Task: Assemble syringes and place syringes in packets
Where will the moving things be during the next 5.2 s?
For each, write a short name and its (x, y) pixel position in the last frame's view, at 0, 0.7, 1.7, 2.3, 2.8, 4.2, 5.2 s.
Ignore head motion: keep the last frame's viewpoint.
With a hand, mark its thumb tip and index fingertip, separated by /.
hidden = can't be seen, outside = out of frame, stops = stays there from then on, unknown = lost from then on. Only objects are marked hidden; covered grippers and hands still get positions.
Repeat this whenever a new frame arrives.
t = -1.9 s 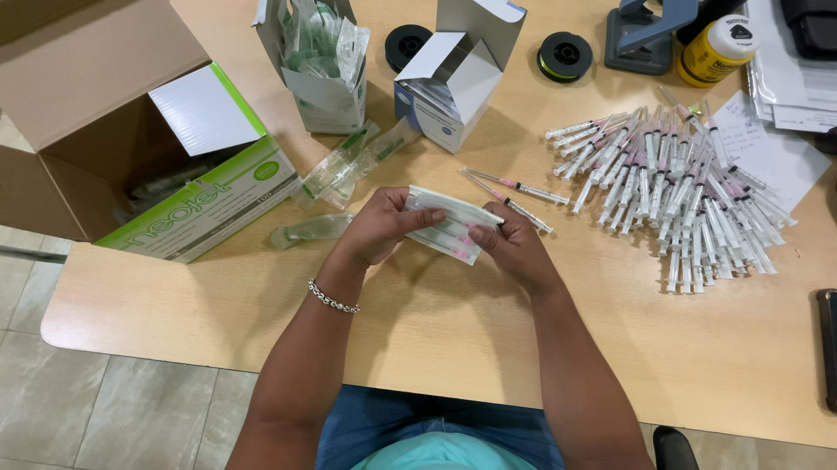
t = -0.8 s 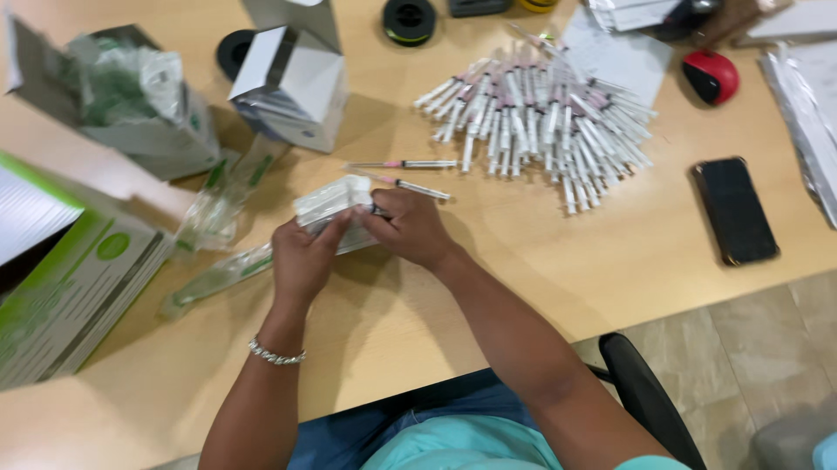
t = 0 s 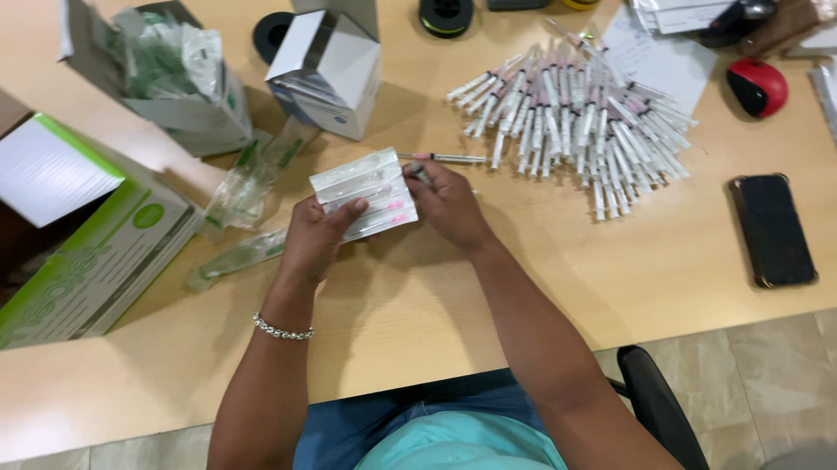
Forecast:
white needle blister strip: (365, 195) (315, 182) (315, 182) (315, 182) (315, 182) (342, 198) (345, 191)
clear plastic syringe: (422, 175) (430, 174) (388, 196) (394, 214) (423, 185) (440, 187) (440, 187)
capped pink needle: (387, 191) (372, 188) (359, 198) (374, 218) (382, 169) (390, 169) (390, 169)
capped pink needle: (379, 208) hidden hidden hidden (337, 198) (345, 207) (359, 207)
capped pink needle: (383, 222) hidden hidden hidden (340, 210) (344, 219) (362, 221)
left hand: (374, 199)/(370, 196) (375, 197)/(367, 175) (353, 195)/(349, 193) (367, 215)/(377, 218) (315, 205)/(279, 208) (320, 205)/(310, 204) (346, 200)/(347, 199)
right hand: (406, 178)/(399, 173) (408, 171)/(405, 170) (388, 196)/(387, 200) (396, 214)/(391, 212) (418, 188)/(421, 179) (365, 226)/(363, 205) (363, 194)/(364, 211)

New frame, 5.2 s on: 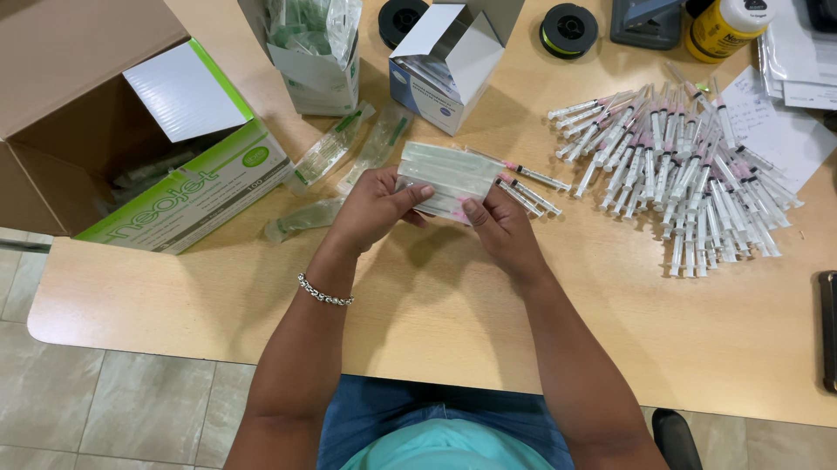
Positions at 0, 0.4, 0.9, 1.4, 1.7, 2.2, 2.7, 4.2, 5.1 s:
white needle blister strip: (446, 180) (448, 184) (452, 191) (451, 172) (447, 179) (427, 167) (420, 174) stops
capped pink needle: (446, 198) (448, 205) (451, 205) (461, 186) (455, 188) (480, 182) (472, 207) (482, 207) (482, 207)
clear plastic syringe: hidden hidden hidden hidden hidden hidden hidden (117, 117) (517, 180)
clear and green syringe wrapper: hidden hidden hidden hidden hidden hidden hidden (120, 116) (524, 172)
capped pink needle: (445, 213) (450, 218) (454, 213) (459, 208) (457, 209) (432, 202) (419, 208) stops
left hand: (434, 189)/(434, 188) (441, 193)/(439, 192) (448, 191)/(442, 195) (449, 186)/(446, 189) (445, 189)/(442, 189) (424, 180)/(412, 173) (373, 151)/(339, 117) (81, 152)/(75, 161) (495, 231)/(488, 239)
right hand: (460, 188)/(454, 204) (467, 193)/(473, 225) (462, 197)/(479, 230) (470, 195)/(471, 193) (475, 196)/(483, 187) (503, 185)/(507, 183) (479, 229)/(492, 223) (475, 229)/(481, 232) (517, 194)/(488, 186)

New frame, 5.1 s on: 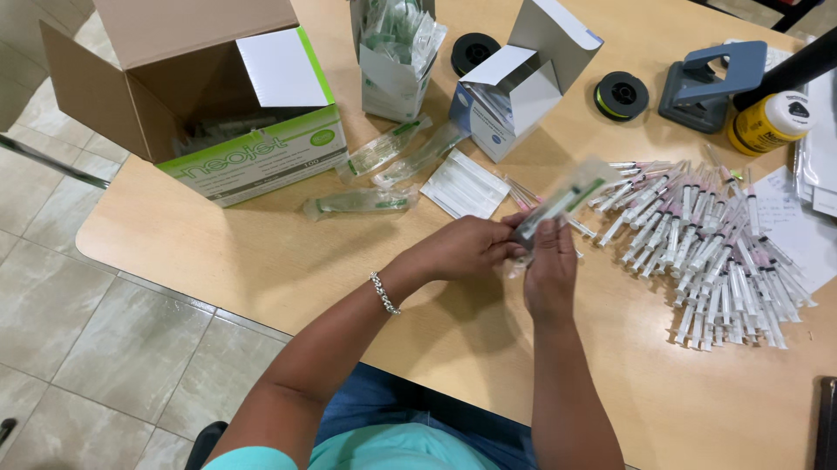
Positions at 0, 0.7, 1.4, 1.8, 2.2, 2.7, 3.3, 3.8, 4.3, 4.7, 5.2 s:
capped pink needle: (514, 228) (514, 228) (514, 228) (514, 228) (514, 228) (514, 228) (514, 228) (509, 238) (539, 214) stops
clear plastic syringe: (552, 211) (500, 233) (496, 226) (540, 225) (498, 224) (387, 152) (403, 164) (465, 194) (484, 229) stops
clear and green syringe wrapper: (562, 204) (501, 234) (490, 226) (517, 219) (488, 220) (473, 195) (395, 136) stops
left hand: (520, 253)/(511, 260) (482, 231)/(487, 219) (474, 233)/(458, 234) (498, 230)/(494, 221) (480, 209)/(487, 203) (354, 127)/(372, 130) (397, 138)/(425, 142) (466, 191)/(480, 191) (484, 228)/(498, 231) (485, 230)/(498, 235) (488, 232)/(499, 239)
right hand: (550, 223)/(524, 211) (502, 238)/(505, 225) (503, 229)/(505, 220) (538, 225)/(550, 217) (502, 228)/(504, 220) (496, 218)/(500, 215) (437, 176)/(447, 155) (506, 253)/(518, 241) (527, 217)/(536, 216) (533, 216)/(541, 217) (523, 218)/(535, 220)

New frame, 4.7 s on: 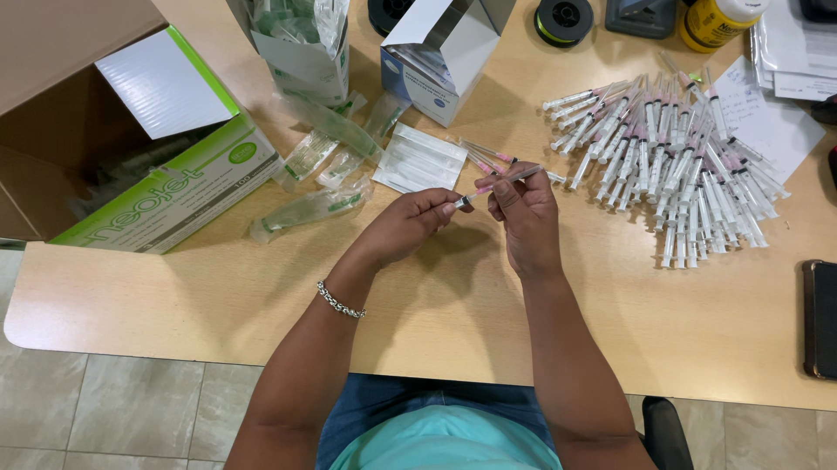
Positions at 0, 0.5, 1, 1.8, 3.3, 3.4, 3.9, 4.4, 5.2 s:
capped pink needle: (507, 180) (503, 182) (511, 190) (518, 166) (501, 128) stops
clear plastic syringe: (456, 204) (457, 209) (460, 239) (477, 204) (549, 155) stops
left hand: (453, 206)/(468, 208) (456, 207)/(470, 210) (476, 220)/(485, 244) (478, 212)/(472, 206) (147, 172)/(143, 169) (149, 166)/(153, 167) (133, 173)/(133, 173) (4, 183)/(5, 190) (460, 188)/(427, 129)
right hand: (500, 180)/(508, 179) (489, 184)/(502, 183) (492, 206)/(501, 186) (494, 183)/(489, 176) (439, 209)/(438, 211) (440, 208)/(439, 209) (443, 212)/(441, 211) (437, 210)/(437, 209) (471, 193)/(473, 172)

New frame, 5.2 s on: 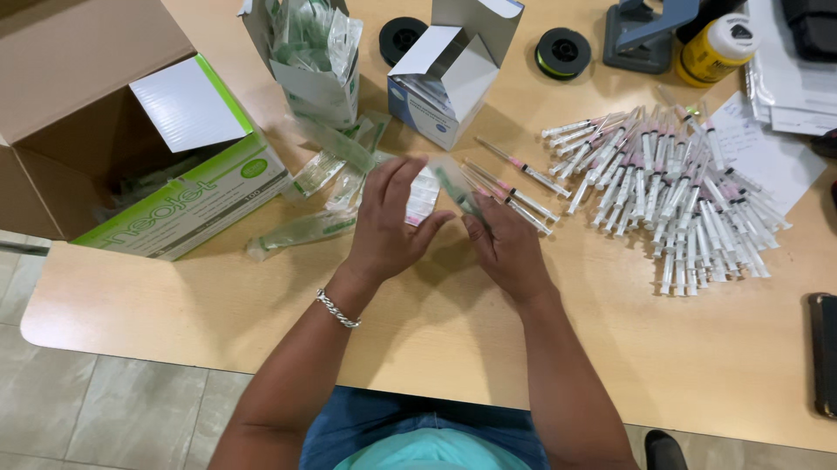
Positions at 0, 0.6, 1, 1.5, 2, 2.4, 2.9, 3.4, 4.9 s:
white needle blister strip: (418, 193) (418, 193) (418, 193) (418, 193) (418, 193) (418, 193) (418, 193) (387, 196) (424, 190)
clear plastic syringe: (460, 196) (445, 215) (445, 215) (473, 205) (429, 191) (336, 154) (323, 174) (442, 276) (422, 261)
clear and green syringe wrapper: (456, 189) (442, 216) (442, 216) (438, 212) (442, 198) (456, 166) (336, 139) (288, 167) (288, 167)
capped pink needle: (412, 218) (412, 218) (412, 218) (412, 218) (412, 218) (412, 218) (407, 219) (403, 219) (433, 210)
left hand: (454, 212)/(423, 157) (424, 219)/(414, 226) (423, 218)/(412, 227) (426, 186)/(441, 204) (414, 182)/(427, 177) (301, 143)/(328, 146) (300, 143)/(327, 158) (440, 284)/(442, 269) (428, 206)/(417, 217)
right hand: (466, 218)/(469, 197) (453, 222)/(453, 209) (452, 221)/(450, 203) (480, 211)/(490, 205) (493, 205)/(486, 189) (500, 197)/(512, 190) (348, 186)/(355, 174) (410, 216)/(436, 203) (453, 203)/(458, 233)

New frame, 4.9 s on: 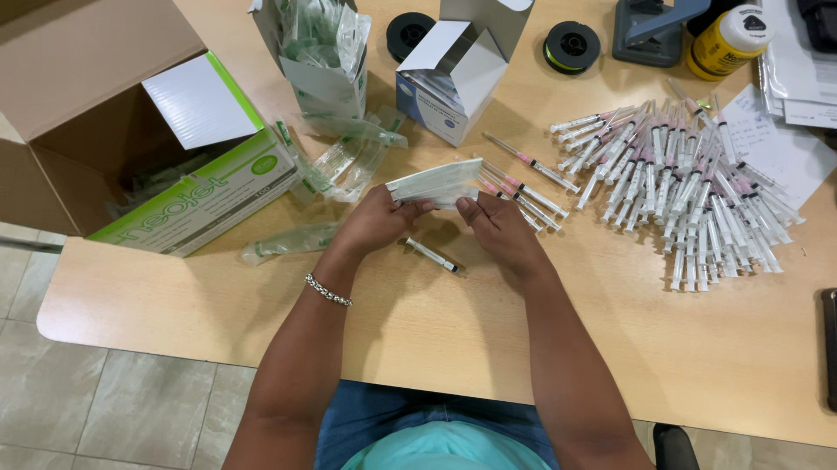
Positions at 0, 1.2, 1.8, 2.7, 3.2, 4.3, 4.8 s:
white needle blister strip: (435, 184) (415, 155) (350, 117) (399, 148) stops
clear plastic syringe: (432, 255) (432, 255) (432, 255) (433, 255) (500, 197) (469, 219) (497, 214)
capped pink needle: (443, 204) (457, 186) (506, 190) (407, 164) (427, 186) (442, 215) (452, 196)
left hand: (439, 200)/(427, 212) (435, 182)/(422, 202) (339, 132)/(378, 151) (402, 162)/(412, 154) (422, 184)/(435, 178) (438, 210)/(443, 215) (382, 183)/(371, 162)
right hand: (464, 197)/(468, 227) (482, 192)/(466, 184) (519, 170)/(518, 169) (433, 264)/(449, 255) (491, 196)/(499, 191) (474, 211)/(475, 221) (482, 213)/(492, 209)

